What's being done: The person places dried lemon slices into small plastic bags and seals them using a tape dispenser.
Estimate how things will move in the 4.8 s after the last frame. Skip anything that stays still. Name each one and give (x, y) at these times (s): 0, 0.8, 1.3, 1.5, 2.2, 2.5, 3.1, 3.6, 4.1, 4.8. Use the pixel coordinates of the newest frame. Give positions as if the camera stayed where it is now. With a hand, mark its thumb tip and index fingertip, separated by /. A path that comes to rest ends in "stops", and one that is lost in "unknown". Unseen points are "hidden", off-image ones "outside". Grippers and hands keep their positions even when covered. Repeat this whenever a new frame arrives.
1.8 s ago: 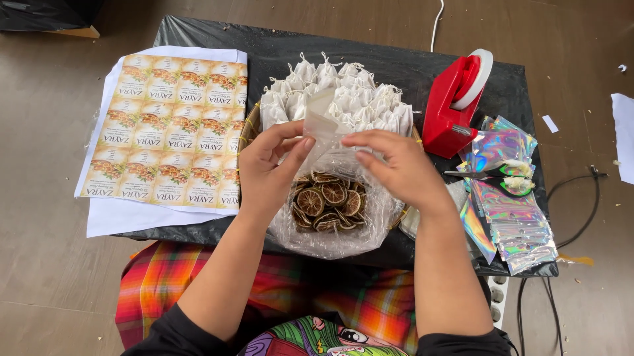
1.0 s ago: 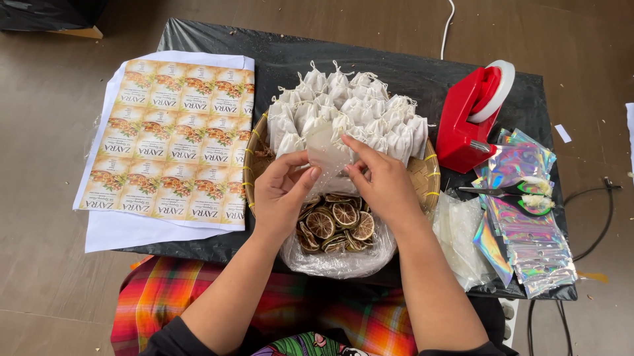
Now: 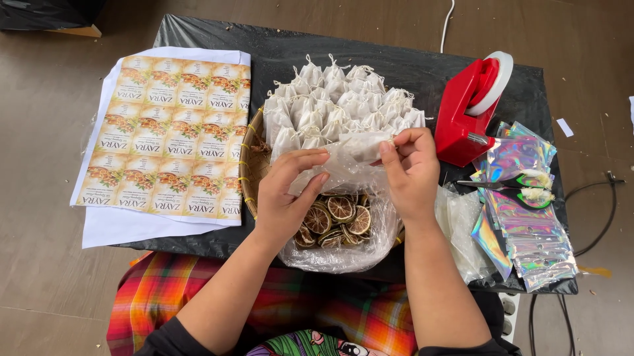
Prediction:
small translucent plastic bag: (339, 163) (345, 161) (342, 162) (342, 163) (340, 173) (339, 176) (341, 173) (338, 175) (340, 178) (342, 179)
white drawstring tea sachet: (367, 148) (370, 152) (356, 157) (354, 158) (350, 173) (346, 176) (341, 176) (336, 179) stops
left hand: (327, 174)/(326, 157) (328, 173)/(327, 154) (331, 177)/(330, 161) (333, 180)/(328, 162) (329, 192)/(323, 158) (327, 192)/(325, 167) (325, 190)/(322, 169) (328, 195)/(323, 170) stops
right hand: (390, 142)/(401, 143) (409, 147)/(412, 148) (355, 183)/(380, 153) (359, 176)/(382, 154) (366, 180)/(386, 155) (360, 181)/(371, 162) (359, 185)/(370, 166) (361, 181)/(368, 164) (358, 184)/(362, 174) (349, 194)/(361, 178)

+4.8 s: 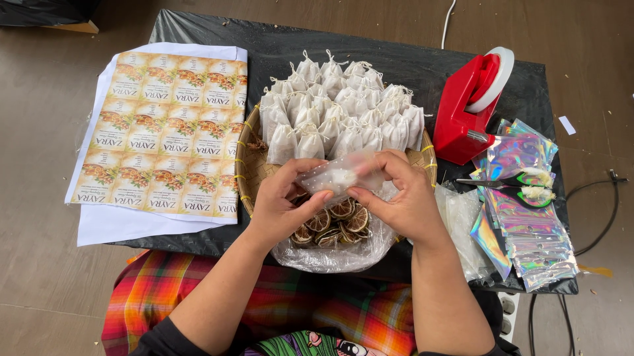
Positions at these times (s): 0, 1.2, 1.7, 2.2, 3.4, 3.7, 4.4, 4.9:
small translucent plastic bag: (339, 178) (336, 167) (326, 159) (323, 154) (324, 154) (325, 155) (328, 158) (331, 163)
white drawstring tea sachet: (330, 181) (323, 174) (314, 167) (310, 164) (311, 164) (312, 164) (315, 166) (319, 170)
dried lemon slice: hidden hidden hidden hidden (347, 188) (362, 169) (385, 135) (387, 137)
left hand: (328, 194)/(322, 165) (322, 186)/(313, 157) (307, 174)/(297, 152) (307, 174)/(295, 155) (307, 175)/(295, 155) (307, 175)/(295, 155) (310, 179)/(300, 159) (314, 183)/(304, 160)
right hand: (346, 193)/(358, 177) (366, 178)/(373, 151) (362, 182)/(365, 175) (343, 224)/(336, 201) (364, 187)/(356, 180) (379, 172)/(372, 165) (397, 150)/(395, 142) (394, 154)/(399, 138)

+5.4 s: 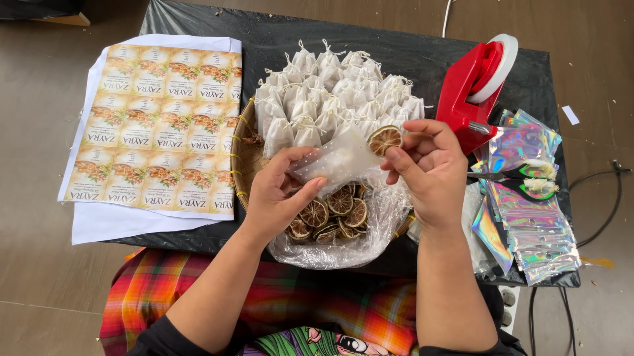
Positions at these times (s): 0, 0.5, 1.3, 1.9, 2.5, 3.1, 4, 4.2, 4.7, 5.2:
small translucent plastic bag: (335, 161) (336, 167) (339, 164) (341, 168) (341, 172) (343, 173) (334, 171) (332, 169) (335, 190) (340, 170)
white drawstring tea sachet: (321, 168) (320, 172) (323, 172) (324, 173) (324, 174) (326, 176) (320, 177) (319, 175) (335, 192) (336, 181)
dried lemon slice: (384, 141) (361, 165) (351, 168) (343, 174) (337, 181) (337, 184) (327, 182) (325, 180) (323, 194) hidden
left hand: (322, 181)/(313, 154) (323, 181)/(315, 152) (326, 189)/(321, 151) (330, 191)/(325, 153) (332, 194)/(330, 155) (330, 194)/(330, 158) (320, 184)/(318, 171) (320, 181)/(318, 168) (317, 188)/(319, 148) (317, 197)/(338, 168)
right hand: (389, 148)/(406, 128) (377, 160)/(379, 149) (361, 169)/(365, 154) (358, 170)/(358, 162) (351, 185)/(356, 175) (351, 182)/(352, 178) (363, 172)/(367, 158) (369, 171)/(372, 155) (338, 204)/(340, 143) (351, 183)/(361, 144)

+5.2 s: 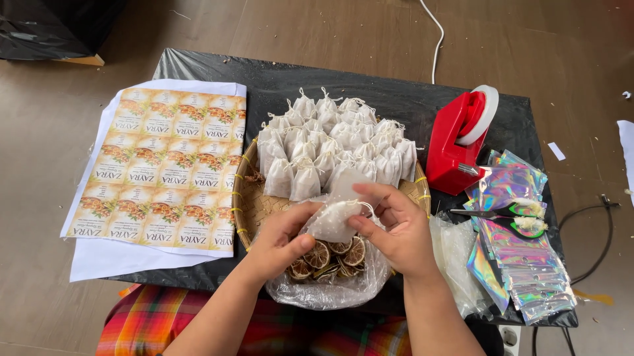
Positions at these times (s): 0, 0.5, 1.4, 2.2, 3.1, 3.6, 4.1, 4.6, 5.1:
small translucent plastic bag: (338, 211) (332, 214) (332, 217) (328, 222) stops
left hand: (316, 238)/(336, 208) (323, 231)/(328, 199) (325, 236)/(325, 210) (320, 224)/(322, 208) (313, 214)/(325, 203) (309, 216)/(325, 201) (309, 216)/(324, 216) (308, 215)/(318, 222) (307, 218)/(316, 228)
right hand: (348, 223)/(358, 186) (341, 228)/(358, 173) (336, 231)/(332, 212) (330, 220)/(325, 212) (339, 220)/(344, 209) (341, 216)/(342, 210) (343, 217)/(343, 213) (345, 213)/(344, 215) (346, 211)/(341, 217)

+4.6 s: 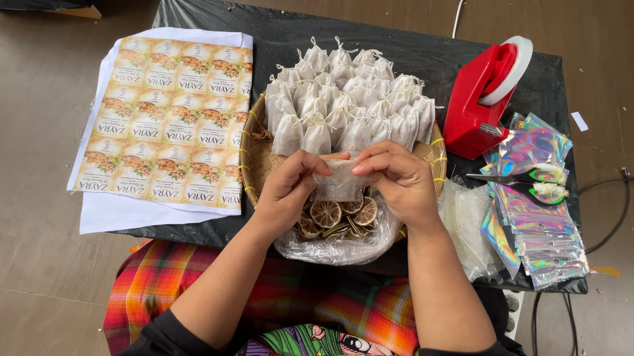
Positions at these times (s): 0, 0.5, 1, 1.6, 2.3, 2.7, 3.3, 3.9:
left hand: (318, 169)/(329, 177) (317, 173)/(327, 182) (320, 170)/(327, 180) (323, 174)/(327, 179) (347, 179)/(332, 173) (345, 181)/(330, 173) (342, 198)/(342, 157) (334, 193)/(335, 175)
right hand: (358, 169)/(357, 170) (359, 166)/(354, 173) (371, 168)/(352, 173) (345, 180)/(350, 171) (346, 177)/(355, 169) (355, 176)/(367, 160) (361, 184)/(366, 154) (360, 188)/(365, 154)

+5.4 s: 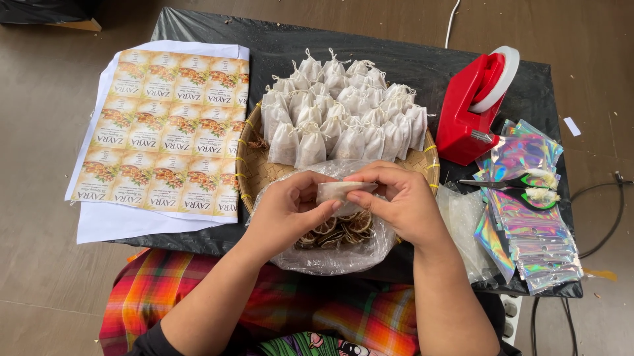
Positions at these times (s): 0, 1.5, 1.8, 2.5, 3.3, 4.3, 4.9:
small translucent plastic bag: (342, 195) (375, 182) stops
white drawstring tea sachet: (339, 197) (376, 183) stops
left hand: (337, 206)/(335, 189) (365, 184)/(364, 176) (365, 184)/(364, 176) (367, 187)/(366, 178) stops
right hand: (347, 196)/(348, 180) (484, 151)/(489, 140) (479, 142)/(482, 153) (479, 147)/(491, 151) (475, 149)/(492, 150) (473, 157)/(512, 137) (476, 154)/(514, 137)

